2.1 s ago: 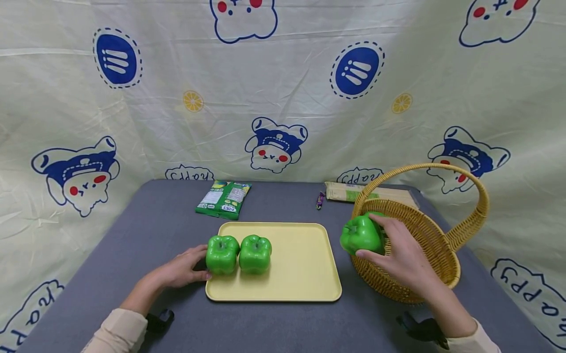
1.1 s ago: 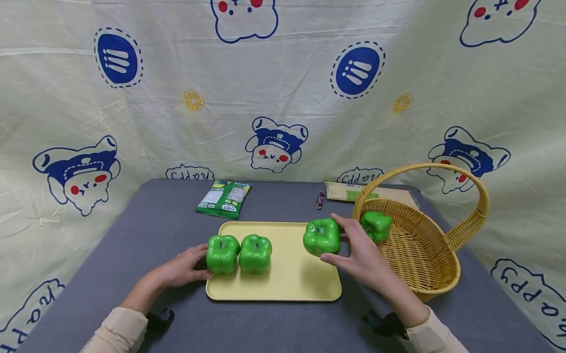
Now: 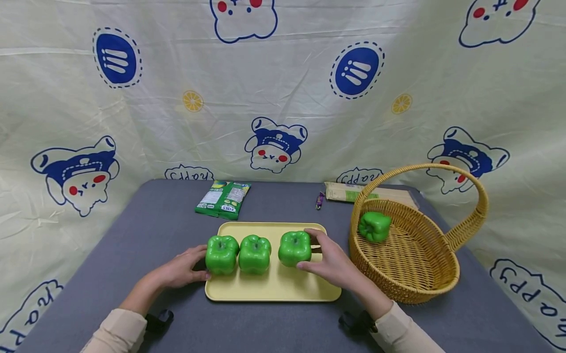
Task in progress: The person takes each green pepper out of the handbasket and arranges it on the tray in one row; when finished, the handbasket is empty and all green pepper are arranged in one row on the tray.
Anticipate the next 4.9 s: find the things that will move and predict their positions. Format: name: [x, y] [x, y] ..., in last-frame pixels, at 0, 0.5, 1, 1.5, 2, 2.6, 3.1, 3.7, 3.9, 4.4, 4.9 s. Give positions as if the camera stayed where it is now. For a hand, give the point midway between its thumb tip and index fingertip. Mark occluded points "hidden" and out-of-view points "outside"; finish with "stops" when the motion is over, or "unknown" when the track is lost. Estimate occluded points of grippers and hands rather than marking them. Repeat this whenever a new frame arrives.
right hand: [310, 245] [305, 250] [303, 251] [301, 250] [307, 246] [327, 235] [350, 229] [378, 216] [384, 212] [392, 202] [390, 201]

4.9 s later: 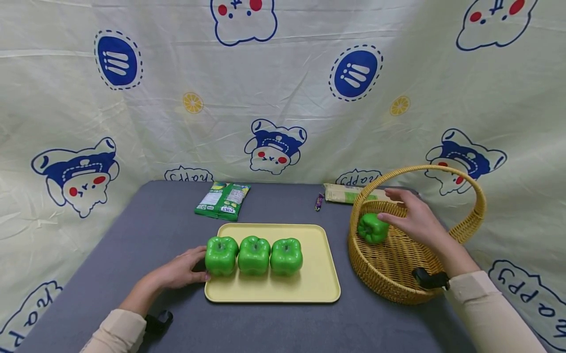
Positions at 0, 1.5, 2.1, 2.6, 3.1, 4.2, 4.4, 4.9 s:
right hand: [389, 202] [377, 221] [377, 224] [376, 226] [376, 227] [384, 218] [387, 216] [392, 218]

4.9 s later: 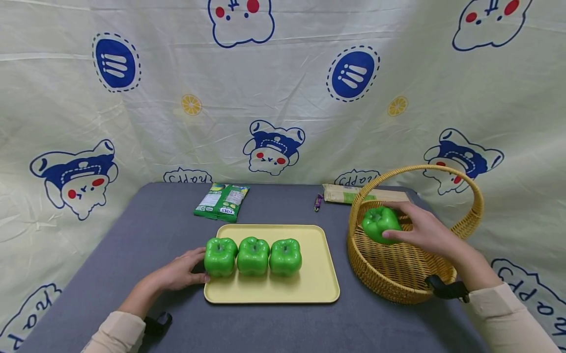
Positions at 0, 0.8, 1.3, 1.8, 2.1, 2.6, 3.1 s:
green bell pepper: [381, 226] [367, 237] [347, 247] [331, 253] [325, 255] [320, 255] [318, 255]
right hand: [390, 218] [378, 233] [360, 243] [343, 248] [337, 250] [333, 251] [332, 251]

